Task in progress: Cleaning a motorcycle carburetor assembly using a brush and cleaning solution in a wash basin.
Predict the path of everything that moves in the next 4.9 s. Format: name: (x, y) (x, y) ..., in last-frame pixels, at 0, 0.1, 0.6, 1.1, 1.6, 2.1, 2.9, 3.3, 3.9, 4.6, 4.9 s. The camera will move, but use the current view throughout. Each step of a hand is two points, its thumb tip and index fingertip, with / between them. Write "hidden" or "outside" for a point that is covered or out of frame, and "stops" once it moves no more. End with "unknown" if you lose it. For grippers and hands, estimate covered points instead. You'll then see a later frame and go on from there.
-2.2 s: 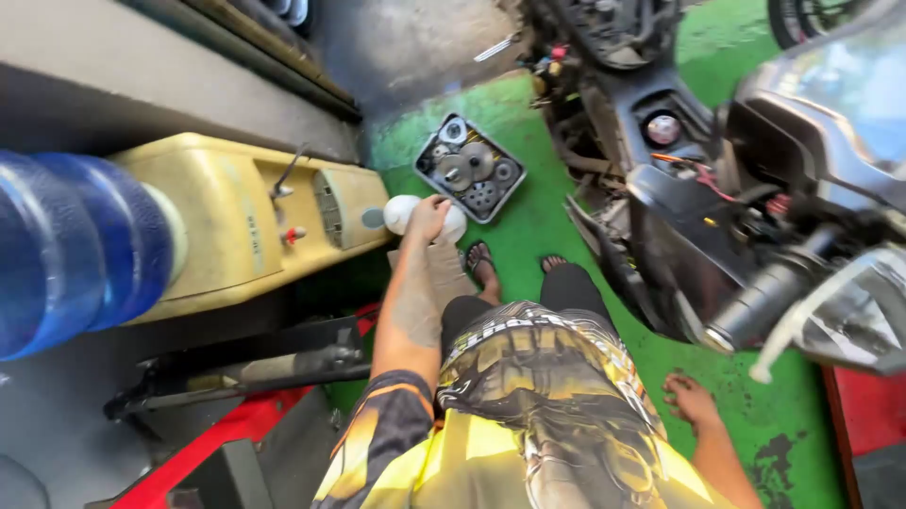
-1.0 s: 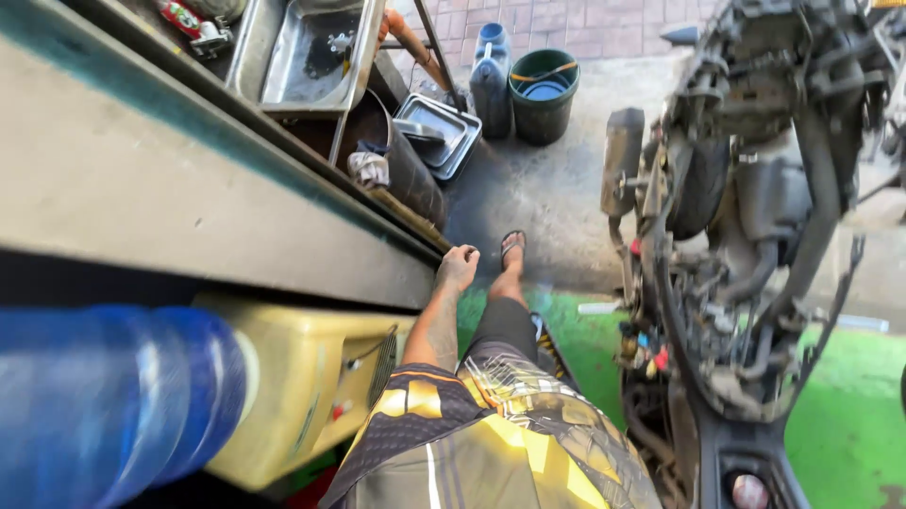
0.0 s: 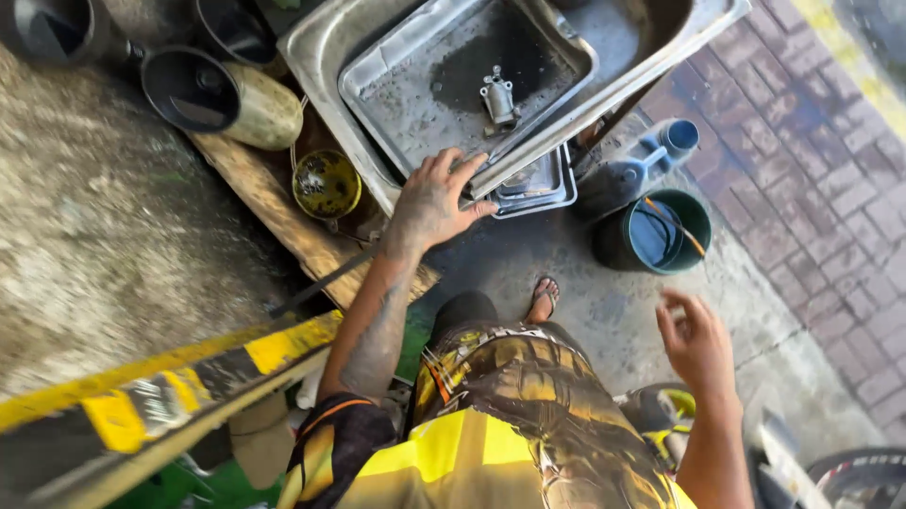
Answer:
silver metal carburetor part: (498, 99) (498, 99) (498, 99) (495, 90) (502, 53) (515, 41) (516, 37) (517, 27) (515, 33) (507, 20) (499, 12)
yellow-handled cleaning brush: (486, 144) (477, 167) (440, 102) (454, 62) (467, 38) (483, 41) (458, 30) (437, 56) (455, 32) stops
left hand: (495, 207)/(480, 157) (494, 191)/(477, 166) (445, 111)/(443, 99) (456, 65)/(462, 57) (457, 49)/(463, 38) (477, 47)/(480, 36) (460, 50)/(463, 36) (444, 68)/(445, 60) (455, 46)/(456, 32) stops
right hand: (657, 313)/(658, 300) (655, 258)/(656, 241) (519, 107)/(530, 77) (494, 110)/(509, 83) (508, 76)/(509, 37) (522, 66)/(512, 25) (510, 51)/(519, 39) (505, 32)/(510, 19) (508, 19)/(487, 35) (511, 14)/(495, 25) (512, 15)/(504, 25)

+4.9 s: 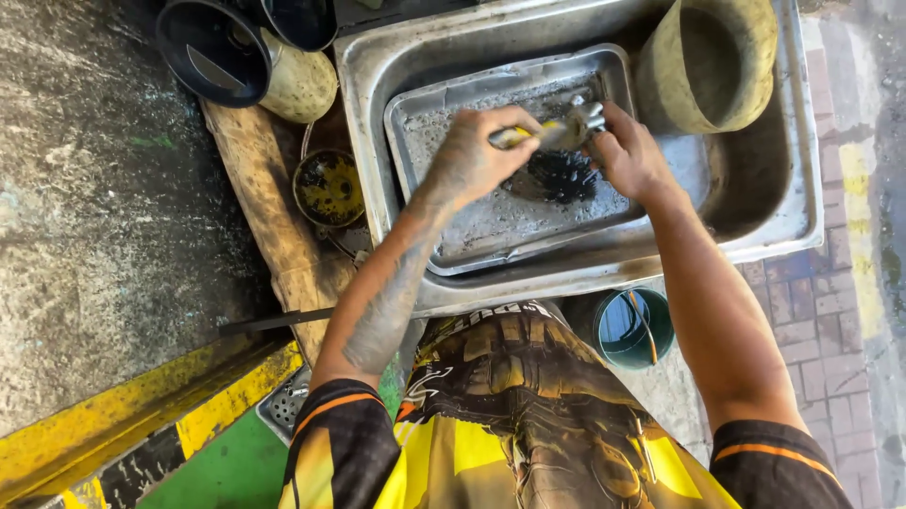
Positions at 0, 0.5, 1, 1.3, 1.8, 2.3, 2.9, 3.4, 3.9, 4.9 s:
silver metal carburetor part: (586, 122) (598, 109) (598, 106) (599, 131) (602, 159) (600, 156) (610, 160) (616, 158) (610, 144) (597, 114)
yellow-handled cleaning brush: (534, 134) (536, 131) (535, 130) (519, 161) (554, 134) (556, 136) (555, 126) (581, 138) (574, 126) (523, 143)
left hand: (530, 152)/(537, 143) (538, 143)/(545, 130) (534, 141)/(535, 131) (520, 167)/(522, 162) (553, 146)/(558, 134) (556, 147)/(566, 136) (561, 141)/(574, 138) (585, 162)/(592, 142) (568, 143)/(580, 126) (532, 160)/(534, 140)
right hand: (598, 135)/(585, 134) (604, 133)/(592, 111) (598, 132)/(593, 101) (613, 130)/(603, 101) (608, 139)/(581, 127) (599, 138)/(573, 132) (613, 146)/(576, 147) (621, 141)/(587, 115) (616, 131)/(594, 114) (638, 87)/(618, 86)

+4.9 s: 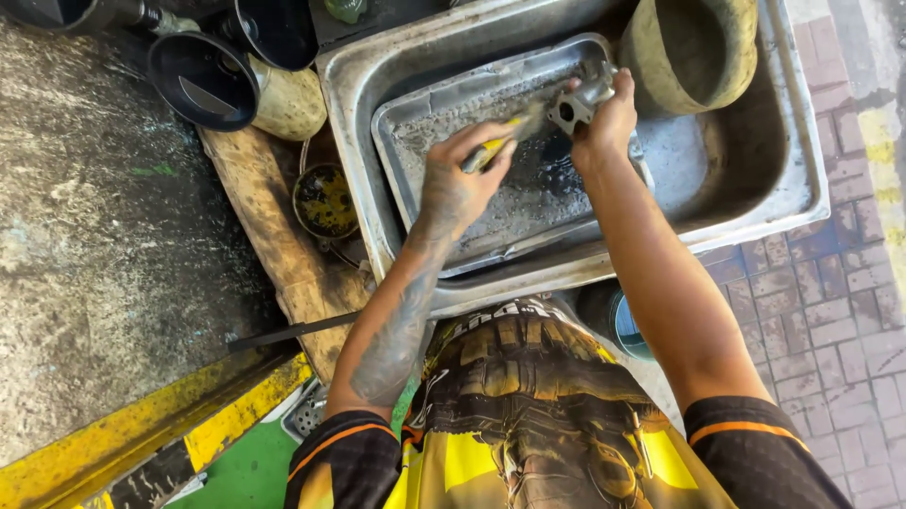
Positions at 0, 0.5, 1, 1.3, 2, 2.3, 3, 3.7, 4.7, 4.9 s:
yellow-handled cleaning brush: (505, 137) (523, 138) (533, 141) (498, 136) (524, 124) (533, 141) (515, 131) (529, 124) (513, 131) (518, 138)
left hand: (517, 153)/(516, 133) (538, 136)/(540, 120) (533, 149)/(542, 141) (513, 146)/(512, 129) (533, 142)/(531, 126) (535, 151)/(535, 133) (524, 144)/(527, 125) (535, 143)/(535, 123) (523, 146)/(527, 131) (526, 150)/(530, 134)
right hand: (622, 72)/(602, 72) (627, 73)/(591, 68) (608, 58)/(620, 83) (612, 68)/(620, 84) (591, 91)/(570, 90) (582, 81)/(573, 85) (586, 71)/(580, 94) (602, 66)/(586, 79) (595, 75)/(582, 95) (601, 70)/(596, 88)

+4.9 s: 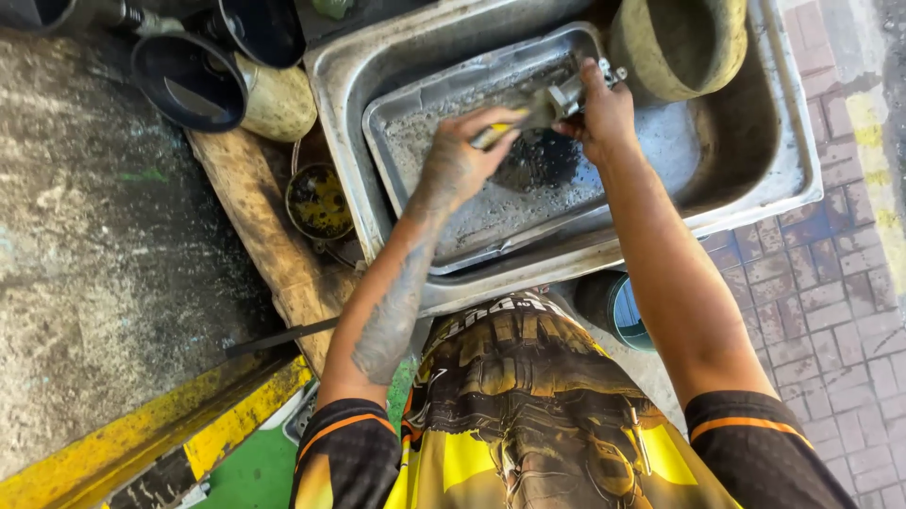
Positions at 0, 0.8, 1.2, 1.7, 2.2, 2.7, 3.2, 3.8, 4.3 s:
silver metal carburetor part: (572, 95) (556, 112) (555, 127) (559, 117) (543, 141) (538, 123) (527, 121) (553, 92) (516, 87)
yellow-handled cleaning brush: (510, 124) (531, 125) (496, 89) (495, 138) (504, 101) (477, 100) (460, 125) (459, 108) (456, 121)
left hand: (518, 137)/(521, 120) (539, 131)/(545, 113) (510, 100)/(513, 79) (504, 147)/(510, 137) (515, 107)/(519, 97) (489, 111)/(491, 99) (471, 137)/(471, 127) (474, 117)/(473, 107) (467, 136)/(465, 121)
right hand: (591, 52)/(586, 72) (579, 61)/(542, 70) (565, 96)/(532, 91) (536, 121)/(572, 126) (527, 141)/(538, 119) (527, 130)/(533, 100) (546, 154)/(545, 130) (544, 124)/(549, 88) (504, 98)/(524, 88)

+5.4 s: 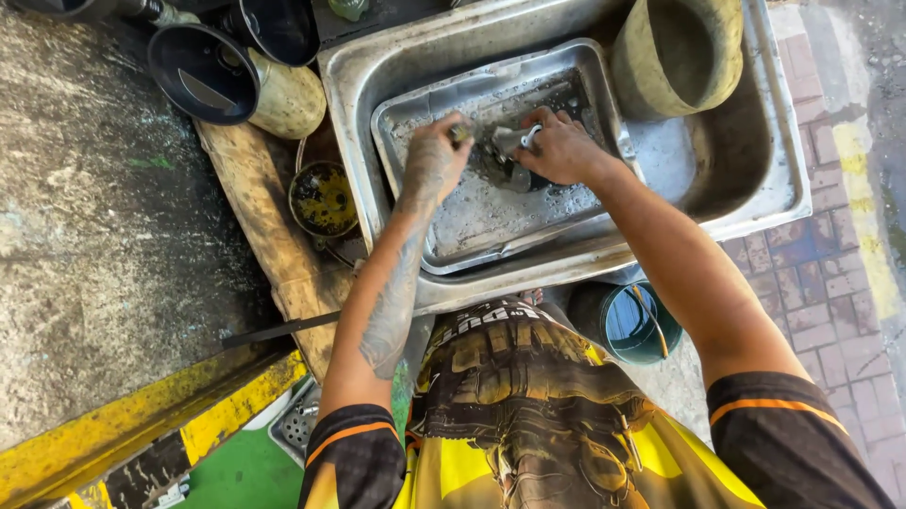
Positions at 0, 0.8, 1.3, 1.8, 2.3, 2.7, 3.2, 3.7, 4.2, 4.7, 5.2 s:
silver metal carburetor part: (515, 144) (521, 132) (538, 129) (534, 143) (546, 139) (554, 128) (554, 134) (554, 123) (543, 138) (529, 139) (522, 132)
yellow-handled cleaning brush: (464, 137) (472, 107) (447, 106) (467, 138) (480, 133) (497, 141) (529, 101) (469, 108) (502, 105) (488, 103) (459, 114)
left hand: (476, 151)/(472, 137) (492, 121)/(493, 108) (467, 126)/(468, 117) (480, 148)/(478, 141) (490, 144)/(489, 124) (504, 152)/(506, 147) (544, 115)/(540, 100) (487, 123)/(485, 118) (522, 113)/(521, 97) (499, 108)/(497, 92) (484, 123)/(479, 121)
right hand: (509, 155)/(537, 167) (517, 154)/(539, 140) (527, 153)/(543, 151) (542, 170)/(555, 162) (547, 162)/(550, 148) (542, 143)/(568, 142) (556, 146)/(568, 134) (536, 140)/(563, 146) (541, 144)/(562, 149) (536, 157)/(546, 151) (524, 147)/(530, 144)

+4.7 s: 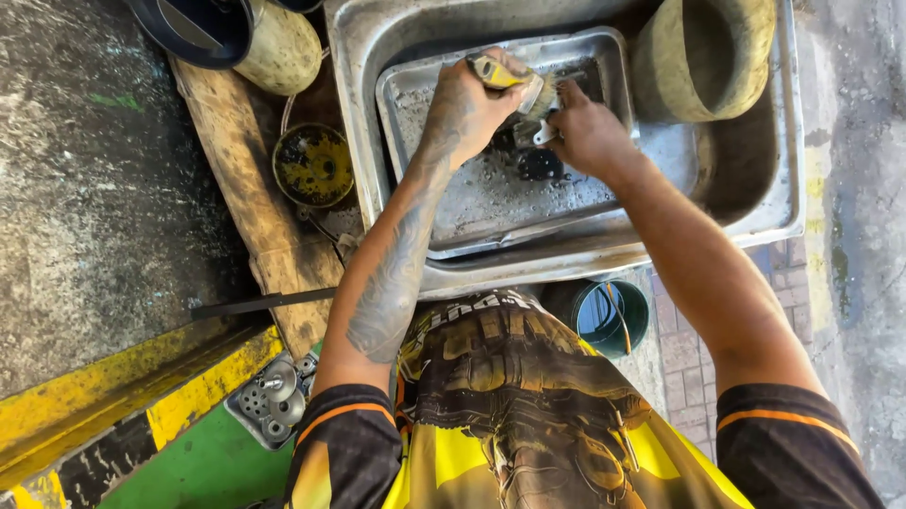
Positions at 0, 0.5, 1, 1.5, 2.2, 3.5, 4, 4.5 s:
silver metal carburetor part: (542, 124) (536, 116) (534, 118) (462, 125) (565, 106) (582, 113) (549, 134) (526, 167)
yellow-handled cleaning brush: (510, 81) (477, 88) (509, 92) (432, 68) (496, 98) (493, 113) (472, 132) (407, 107)
left hand: (521, 88)/(521, 70) (502, 101)/(498, 98) (523, 106)/(523, 97) (449, 73)/(451, 71) (502, 116)/(507, 99) (504, 125)/(506, 114) (478, 140)/(468, 125) (498, 169)/(513, 129)
right hand: (547, 145)/(558, 140) (537, 133)/(542, 130) (527, 131)/(552, 87) (460, 149)/(477, 91) (565, 131)/(555, 80) (592, 141)/(599, 71) (569, 149)/(553, 120) (548, 177)/(524, 135)

